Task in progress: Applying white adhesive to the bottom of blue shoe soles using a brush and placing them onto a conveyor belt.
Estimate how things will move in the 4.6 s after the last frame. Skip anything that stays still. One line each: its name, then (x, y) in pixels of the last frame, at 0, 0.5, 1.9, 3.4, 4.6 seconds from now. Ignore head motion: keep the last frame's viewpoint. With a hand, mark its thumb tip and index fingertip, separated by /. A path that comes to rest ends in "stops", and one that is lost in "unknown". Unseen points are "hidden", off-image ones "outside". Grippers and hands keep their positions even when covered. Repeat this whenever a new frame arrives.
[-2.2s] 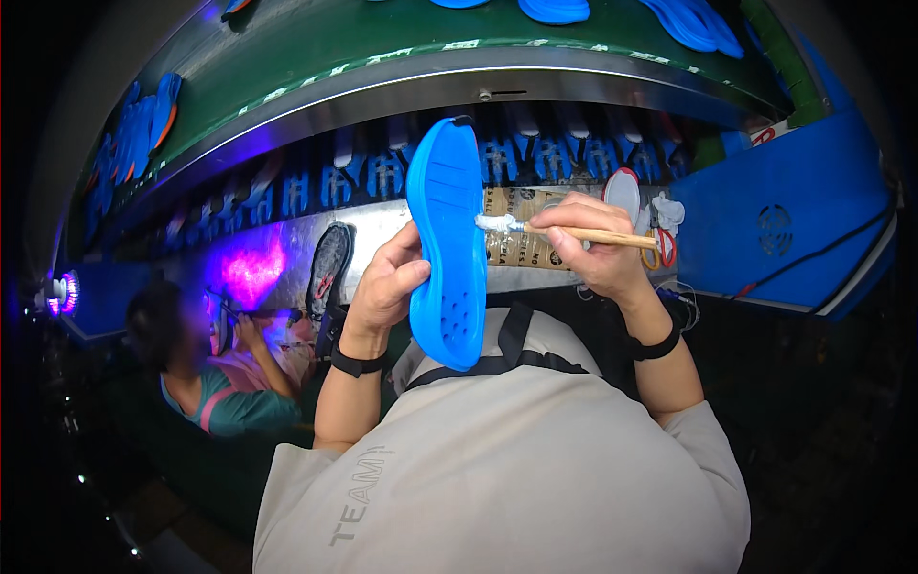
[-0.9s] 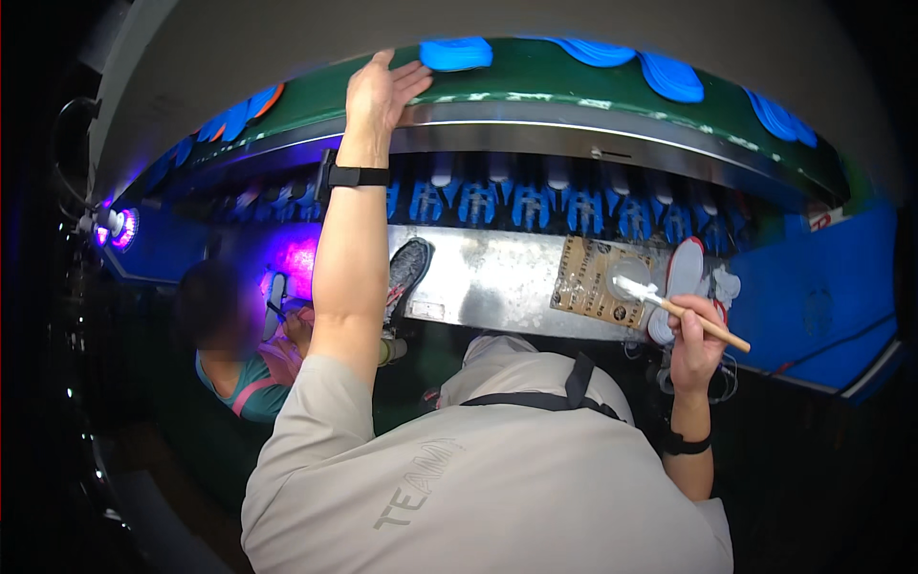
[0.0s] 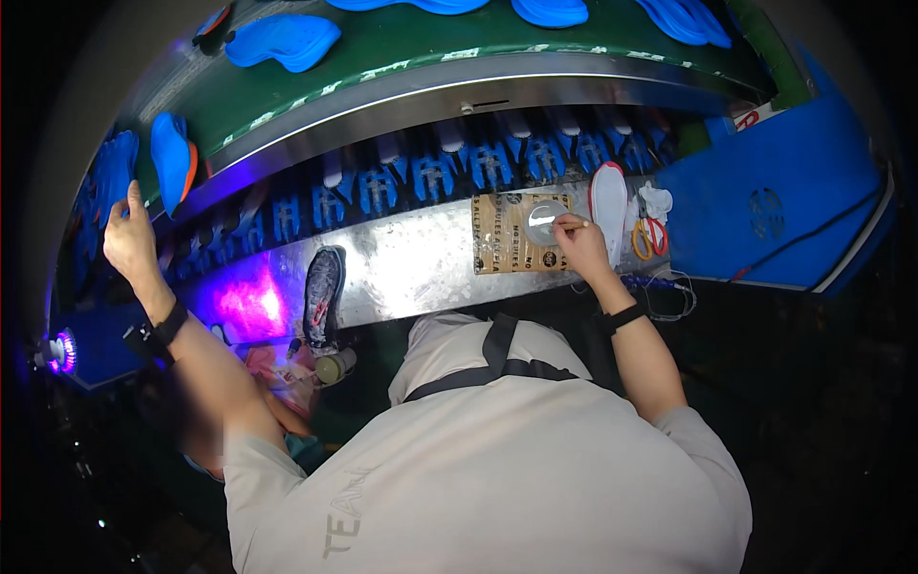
wooden-handled glue brush: (562, 222) (598, 227) (568, 232) (617, 279) (576, 240)
blue shoe sole: (172, 161) (191, 194) (459, 239) (366, 243) hidden
left hand: (136, 187)/(122, 204) (169, 239)/(198, 192) (474, 323)/(453, 231) (303, 294)/(397, 245) (148, 181)/(152, 185)
right hand: (556, 228)/(556, 227) (585, 225)/(579, 224) (556, 228)/(546, 214) (628, 276)/(605, 263) (565, 237)/(553, 234)

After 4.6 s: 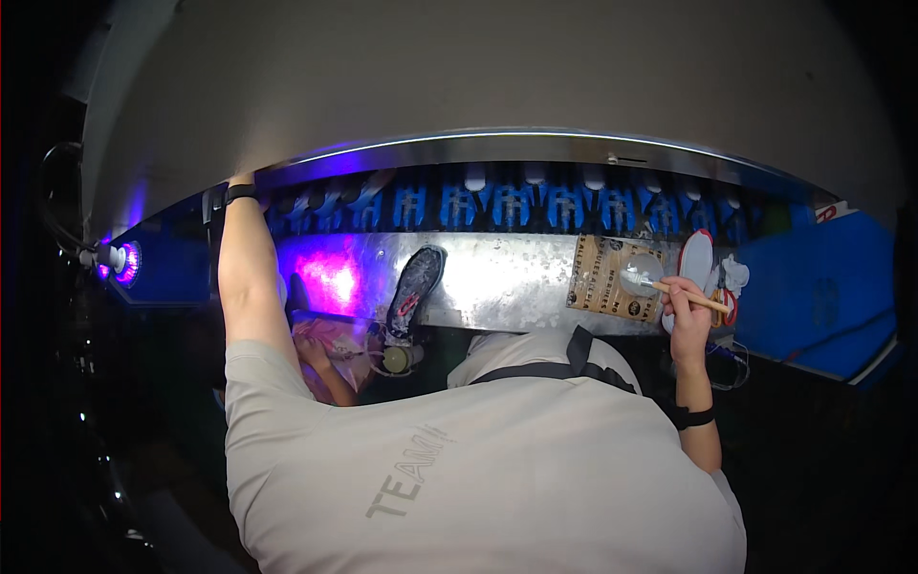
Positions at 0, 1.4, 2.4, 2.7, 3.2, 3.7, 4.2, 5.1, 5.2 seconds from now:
wooden-handled glue brush: (683, 294) (678, 284) (665, 282) (650, 315) (645, 346) (670, 312) (677, 308) (637, 291) (641, 293)
blue shoe sole: hidden (557, 304) (578, 343) (560, 330) (542, 324) (435, 197) (430, 162) (421, 94) (421, 94)
left hand: (282, 118)/(281, 124) (520, 322)/(527, 274) (543, 353)/(561, 299) (529, 343)/(543, 278) (514, 338)/(526, 272) (406, 195)/(441, 145) (242, 143)/(232, 135) (250, 148)/(253, 156) (245, 150)/(251, 156)
right hand: (675, 289)/(666, 284) (667, 283)/(664, 279) (655, 280)/(645, 270) (636, 316)/(625, 308) (631, 346)/(621, 341) (667, 316)/(655, 302) (667, 306)/(662, 300) (634, 285)/(636, 281) (633, 290)/(636, 283)

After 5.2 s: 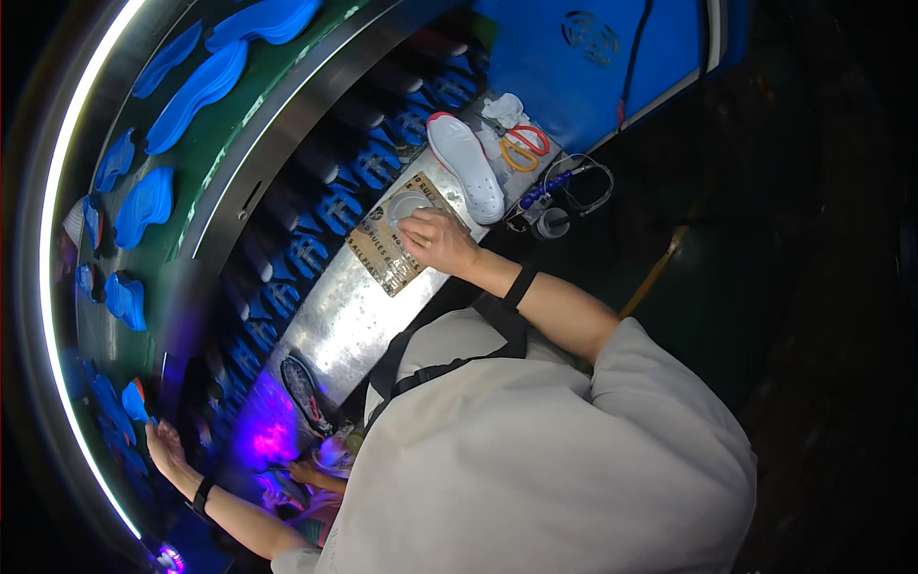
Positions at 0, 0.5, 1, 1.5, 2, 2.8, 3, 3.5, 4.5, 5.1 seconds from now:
wooden-handled glue brush: (415, 230) (421, 221) (337, 260) (284, 305) (285, 298) (329, 319) (337, 331) (335, 318) (340, 289) (362, 241)
blue shoe sole: (135, 400) (158, 408) (253, 366) (281, 354) (282, 345) (274, 348) (270, 349) (252, 375) (243, 401) hidden
left hand: (149, 419)/(155, 418) (172, 439)/(164, 395) (269, 414)/(257, 351) (301, 414)/(283, 350) (299, 411)/(284, 341) (285, 416)/(277, 342) (286, 416)/(271, 342) (242, 442)/(252, 358) (236, 461)/(239, 397) (116, 455)/(109, 448)
right hand: (406, 236)/(403, 228) (416, 226)/(413, 220) (327, 269)/(317, 264) (280, 314)/(267, 314) (279, 308)/(265, 305) (324, 327)/(312, 330) (331, 338)/(319, 341) (337, 319)/(319, 320) (338, 289)/(330, 290) (360, 241)/(355, 239)

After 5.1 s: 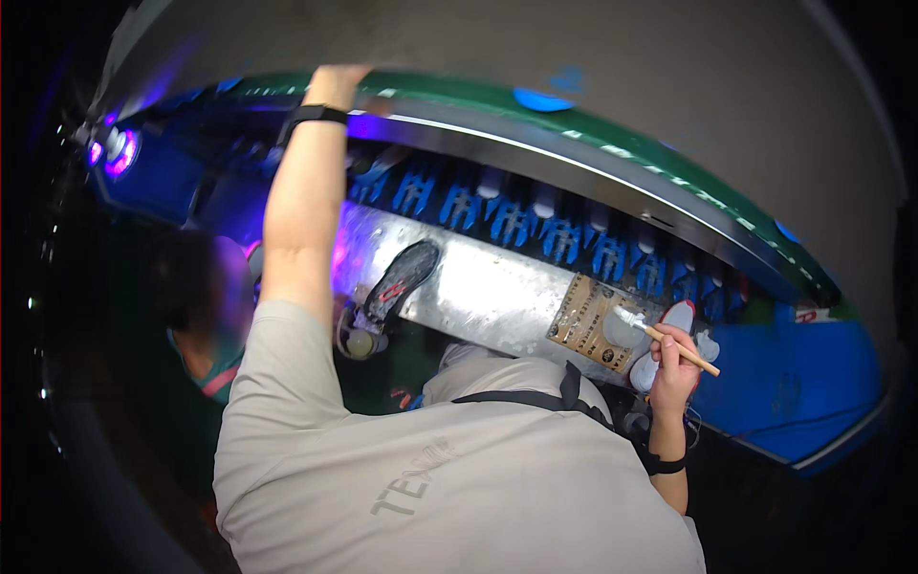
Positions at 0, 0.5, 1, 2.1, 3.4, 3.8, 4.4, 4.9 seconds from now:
wooden-handled glue brush: (667, 340) (658, 350) (664, 342) (676, 340) (660, 368) (655, 395) (674, 379) (665, 393)
blue shoe sole: hidden hidden (409, 174) (560, 319) (557, 323) (552, 319) (453, 58) (613, 92)
left hand: (291, 40)/(326, 29) (332, 28)/(302, 47) (339, 116)/(328, 91) (563, 344)/(566, 303) (561, 355)/(570, 308) (554, 348)/(564, 300) (421, 33)/(456, 33) (441, 64)/(402, 44)
right hand: (669, 340)/(662, 331) (651, 343)/(647, 337) (651, 334)/(649, 332) (669, 339)/(665, 327) (650, 365)/(644, 357) (643, 394)/(639, 386) (670, 381)/(664, 367) (660, 400)/(665, 381)

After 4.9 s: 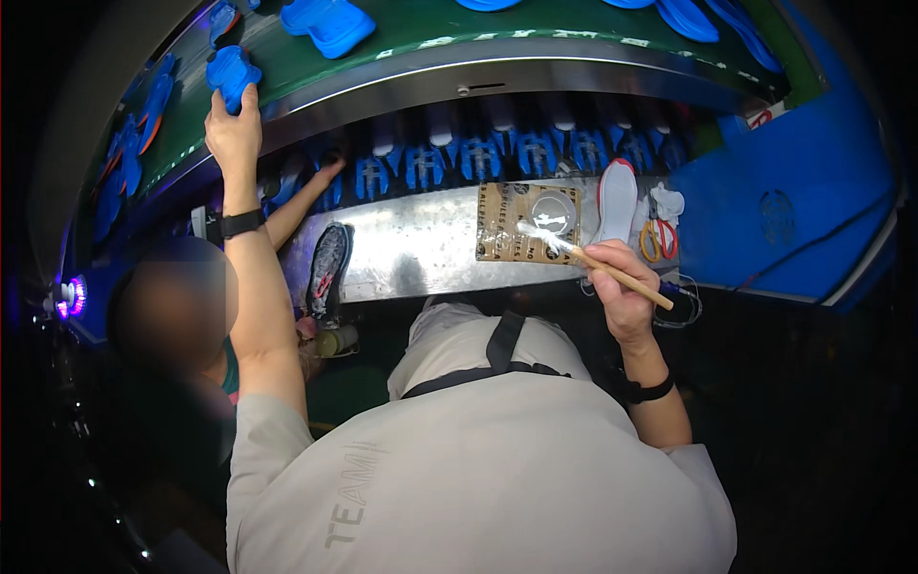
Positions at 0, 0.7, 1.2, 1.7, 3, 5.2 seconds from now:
wooden-handled glue brush: (595, 264) (598, 275) (612, 282) (614, 274) (626, 231) (612, 269)
left hand: (247, 89)/(217, 94) (539, 253)/(538, 247) (578, 252)/(567, 260) (573, 251)/(575, 243) (362, 134)/(374, 121) (194, 126)/(199, 128)
right hand: (594, 274)/(587, 251) (593, 293)/(586, 272) (611, 296)/(601, 278) (610, 267)/(613, 247) (643, 237)/(621, 215) (594, 263)/(593, 258)

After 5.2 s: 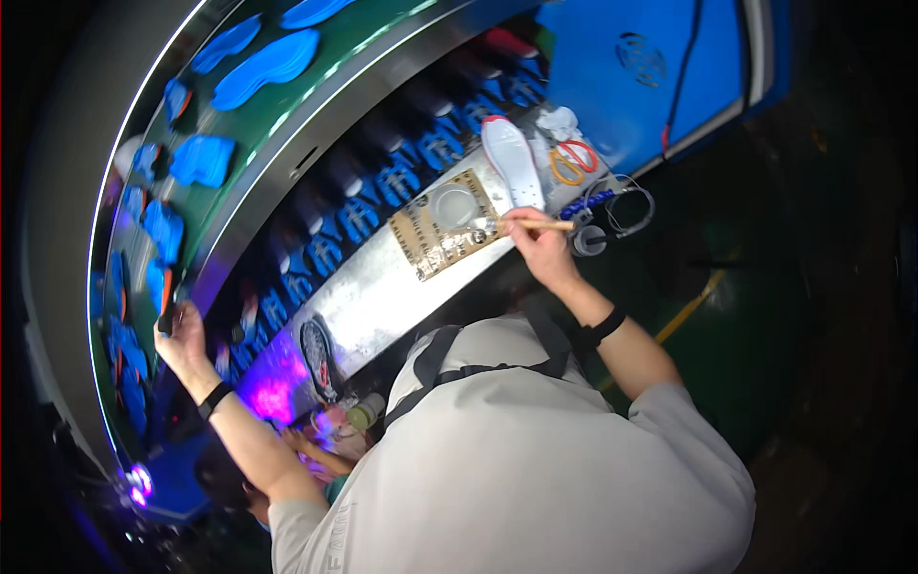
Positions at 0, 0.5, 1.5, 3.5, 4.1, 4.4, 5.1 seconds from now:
wooden-handled glue brush: (525, 224) (474, 195) (348, 244) (374, 296) (374, 286) (385, 283) (415, 276)
blue shoe sole: (159, 291) (198, 316) (301, 316) (268, 323) (259, 332) (276, 339) (287, 344)
left hand: (158, 315)/(163, 314) (207, 349)/(209, 304) (325, 375)/(307, 303) (307, 383)/(280, 310) (287, 386)/(275, 314) (268, 394)/(295, 317) (272, 383)/(303, 327)
right hand: (503, 230)/(501, 226) (466, 199)/(472, 199) (342, 255)/(330, 248) (373, 299)/(357, 297) (372, 294)/(358, 286) (383, 289)/(370, 281) (411, 282)/(398, 273)

